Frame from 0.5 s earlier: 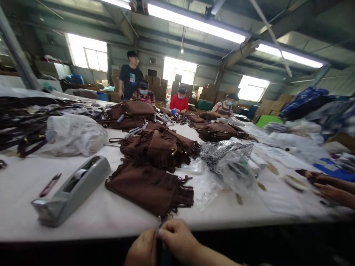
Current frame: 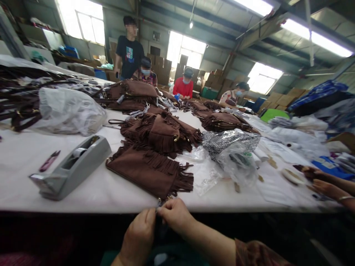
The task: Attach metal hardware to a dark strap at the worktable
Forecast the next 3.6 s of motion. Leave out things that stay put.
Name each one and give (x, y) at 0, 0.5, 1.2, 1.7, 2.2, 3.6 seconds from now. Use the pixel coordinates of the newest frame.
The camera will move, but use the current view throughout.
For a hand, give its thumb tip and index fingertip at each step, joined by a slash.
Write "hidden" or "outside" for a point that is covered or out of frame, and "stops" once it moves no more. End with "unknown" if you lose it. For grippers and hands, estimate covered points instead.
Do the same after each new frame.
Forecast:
left hand: (153, 217)/(157, 215) (151, 220)/(157, 208) (163, 211)/(157, 223) (159, 215)/(158, 220) (156, 218)/(158, 227) (158, 213)/(156, 226)
right hand: (159, 210)/(161, 221) (159, 210)/(161, 219) (163, 216)/(157, 219) (161, 212)/(157, 216) (167, 201)/(161, 203) (158, 218)/(157, 214)

